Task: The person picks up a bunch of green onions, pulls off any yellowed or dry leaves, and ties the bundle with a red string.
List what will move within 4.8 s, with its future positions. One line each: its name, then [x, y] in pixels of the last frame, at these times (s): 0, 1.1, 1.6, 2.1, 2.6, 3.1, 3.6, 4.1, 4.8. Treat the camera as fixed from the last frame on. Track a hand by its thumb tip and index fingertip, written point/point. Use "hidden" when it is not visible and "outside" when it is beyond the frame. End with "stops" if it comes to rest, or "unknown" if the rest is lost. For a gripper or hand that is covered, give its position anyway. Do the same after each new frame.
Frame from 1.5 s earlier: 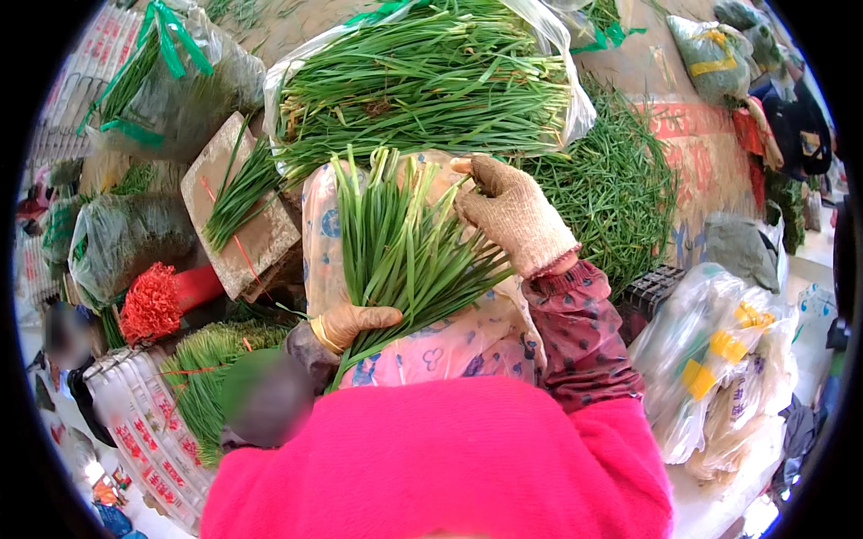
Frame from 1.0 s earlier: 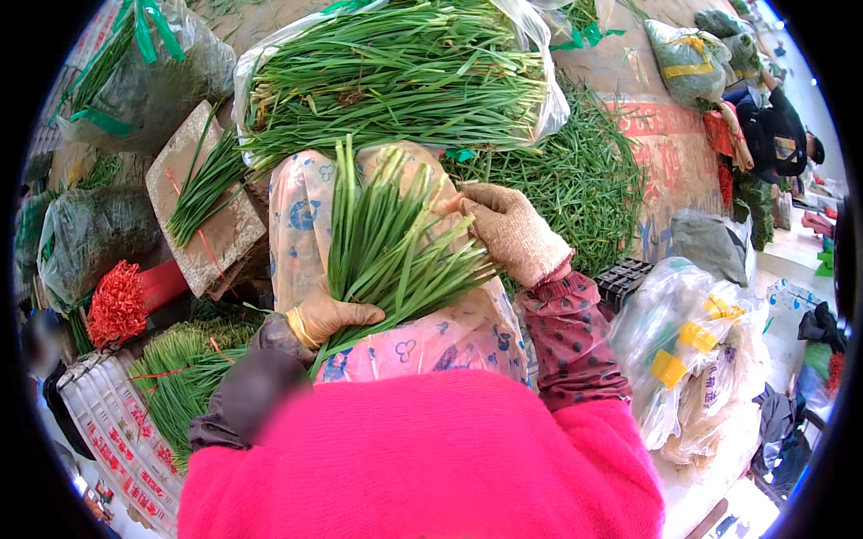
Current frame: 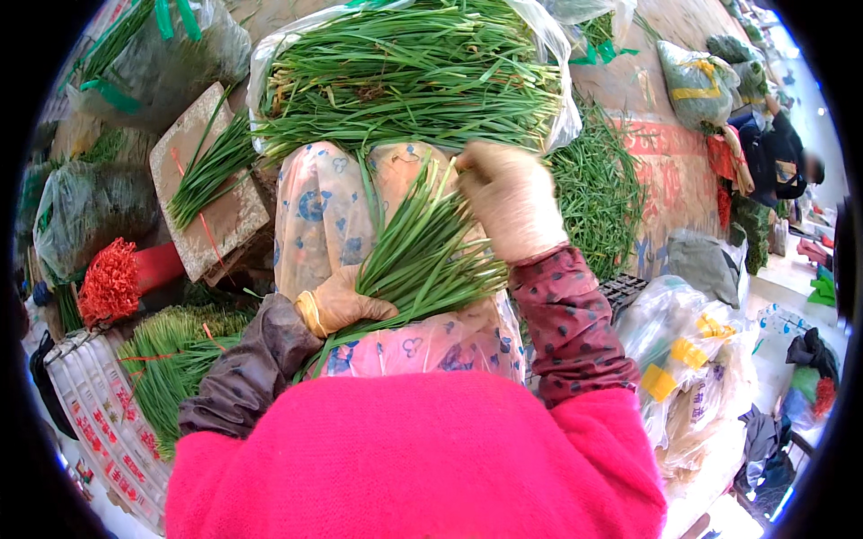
bunch of green onions: [418, 256] [384, 249] [421, 271] [467, 251] [707, 108] [374, 99] [386, 138] [385, 120] [374, 121]
left hand: [397, 317]/[409, 277] [347, 296]/[365, 257] [394, 283]/[420, 277] [410, 259]/[424, 263] [353, 233]/[362, 223] [332, 188]/[383, 170] [331, 156]/[420, 150] [360, 170]/[428, 172] [396, 228]/[398, 199]
right hand: [479, 168]/[481, 160] [479, 318]/[476, 257] [489, 269]/[469, 148] [563, 166]/[564, 156] [756, 46]/[769, 42] [369, 212]/[348, 202] [444, 312]/[412, 250] [390, 264]/[378, 258] [367, 297]/[367, 284]

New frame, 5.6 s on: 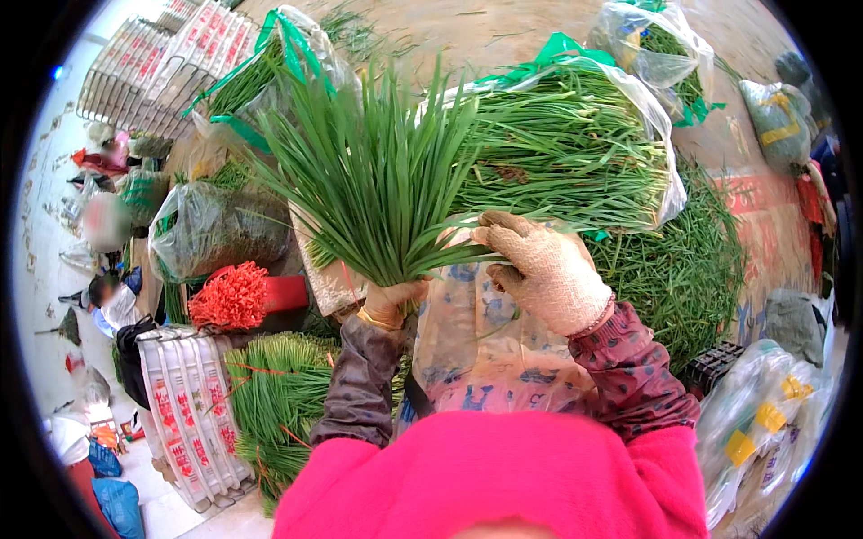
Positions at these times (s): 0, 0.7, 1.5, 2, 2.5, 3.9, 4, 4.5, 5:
bunch of green onions: [382, 195] [366, 239] [344, 281] [294, 297] [292, 321] [288, 315] [287, 326] [297, 308] [300, 302]
left hand: [425, 286]/[420, 252] [330, 289]/[319, 251] [300, 305]/[318, 274] [257, 335]/[270, 303] [243, 347]/[254, 316] [264, 344]/[270, 320] [261, 349]/[262, 323] [253, 354]/[241, 333] [250, 352]/[241, 327]
right hand: [503, 273]/[486, 238] [514, 243]/[497, 214] [411, 214]/[413, 209] [649, 233]/[649, 216] [518, 224]/[509, 214] [344, 343]/[303, 297] [362, 353]/[326, 310] [366, 361]/[330, 334] [380, 353]/[346, 326]

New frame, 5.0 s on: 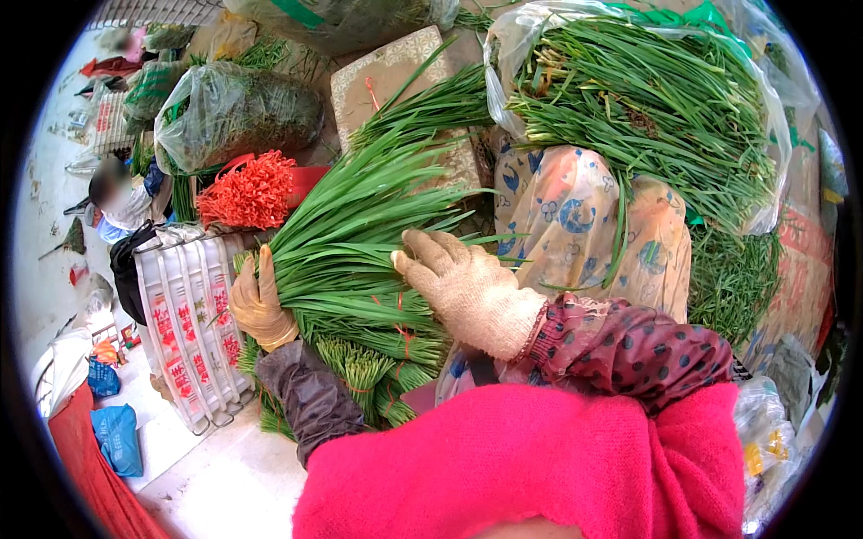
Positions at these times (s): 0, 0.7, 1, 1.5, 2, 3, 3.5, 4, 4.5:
bunch of green onions: [357, 229] [348, 33] [432, 102] [424, 108] [431, 109] stops
left hand: [267, 271]/[258, 245] [289, 111]/[277, 86] [363, 151]/[381, 113] [358, 177]/[370, 119] [386, 170]/[374, 98] [668, 190]/[706, 170] [681, 213]/[728, 170] [694, 211]/[736, 168] [720, 200]/[747, 164]
right hand: [443, 295]/[405, 256] [502, 289]/[489, 268] [502, 291]/[491, 278] [493, 296]/[484, 280] [507, 285]/[494, 262] [671, 274]/[667, 260] [707, 215]/[709, 207] [745, 179]/[736, 186] [725, 227]/[724, 223]

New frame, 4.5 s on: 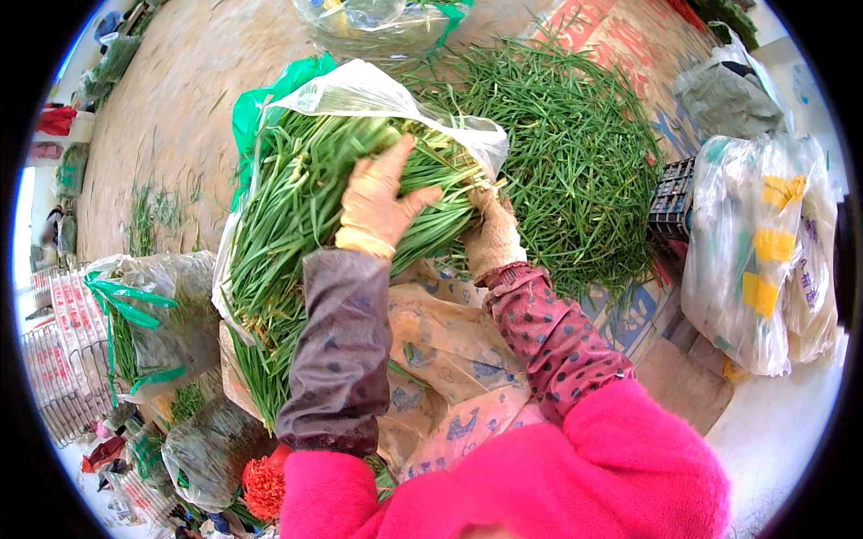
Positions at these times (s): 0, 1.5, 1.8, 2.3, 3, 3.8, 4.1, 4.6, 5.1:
bunch of green onions: [429, 216] [437, 235] [441, 238] [435, 259] [594, 266] [393, 295] [351, 336] [266, 283] [356, 304]
left hand: [434, 198]/[408, 137] [451, 177]/[399, 111] [447, 197]/[419, 112] [434, 193]/[421, 113] [428, 216]/[437, 137] [456, 380]/[546, 272] [352, 359]/[397, 290] [388, 365]/[342, 282] [370, 285]/[314, 244]
right hand: [477, 189]/[481, 178] [475, 208]/[473, 200] [464, 208]/[464, 194] [453, 233]/[456, 220] [691, 191]/[687, 193] [481, 388]/[459, 402] [460, 445]/[425, 462] [321, 420]/[265, 268] [301, 340]/[268, 310]

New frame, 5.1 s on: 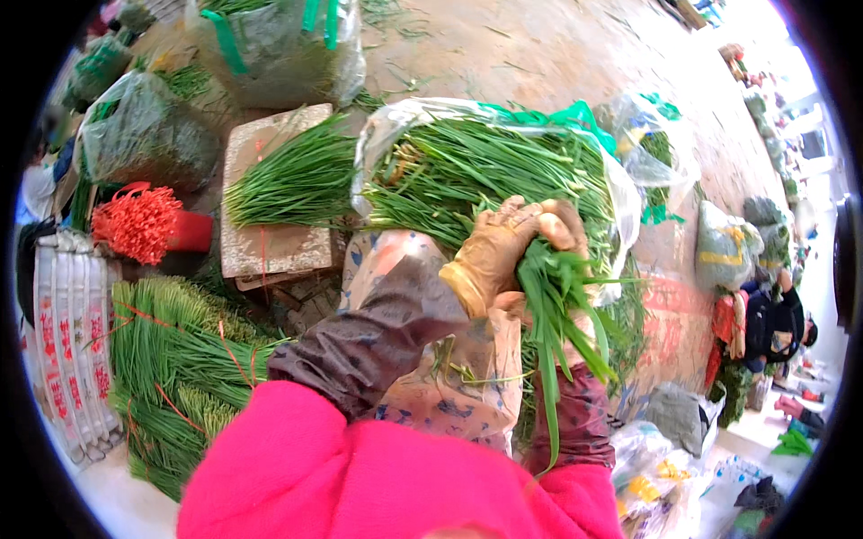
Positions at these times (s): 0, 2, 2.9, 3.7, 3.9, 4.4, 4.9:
bunch of green onions: [553, 276] [471, 357] [489, 362] [481, 356] [503, 351] [510, 368] [527, 387]
left hand: [535, 272]/[550, 220] [433, 392]/[449, 398] [454, 398]/[466, 381] [453, 399]/[462, 385] [473, 390]/[485, 367] [479, 399]/[496, 378] [479, 421]/[512, 392]
right hand: [536, 252]/[547, 217] [618, 341]/[612, 339] [567, 380]/[575, 370] [541, 356]/[549, 346] [607, 366]/[601, 359] [607, 360]/[610, 355] [606, 355]/[589, 340]

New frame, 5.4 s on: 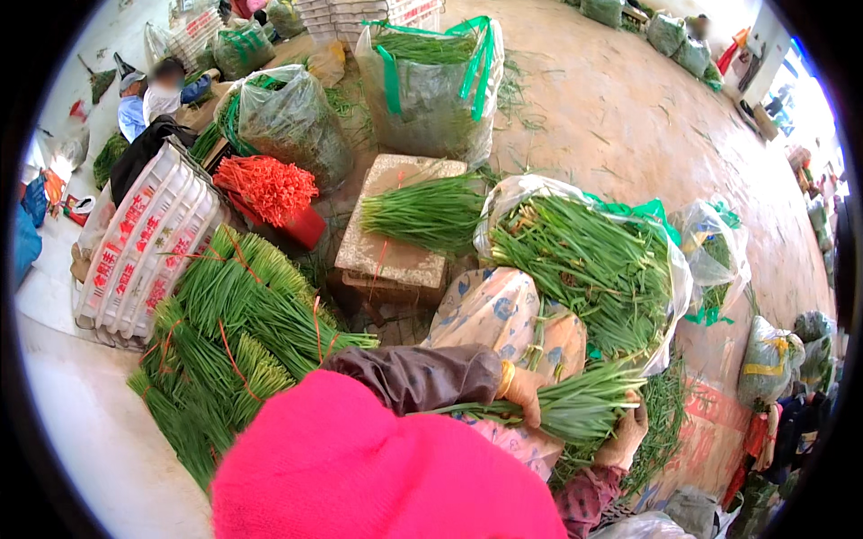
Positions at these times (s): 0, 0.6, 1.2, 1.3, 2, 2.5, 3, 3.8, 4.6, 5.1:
bunch of green onions: [573, 404] [563, 405] [552, 350] [549, 347] [537, 376] [537, 382] [543, 373] [545, 399] [562, 395] [551, 371]
left hand: [538, 428]/[554, 417] [524, 431]/[543, 422] [522, 377]/[544, 364] [518, 378]/[541, 358] [494, 396]/[503, 386] [495, 401]/[504, 389] [503, 389]/[520, 377] [510, 370]/[547, 390] [514, 408]/[552, 385] [511, 397]/[517, 392]
right hand: [631, 397]/[628, 391] [611, 416]/[634, 392] [666, 410]/[661, 406] [644, 413]/[645, 408] [631, 385]/[634, 369] [626, 393]/[631, 383] [588, 377]/[587, 369] [617, 379]/[618, 364] [614, 393]/[618, 382] [667, 405]/[665, 398]

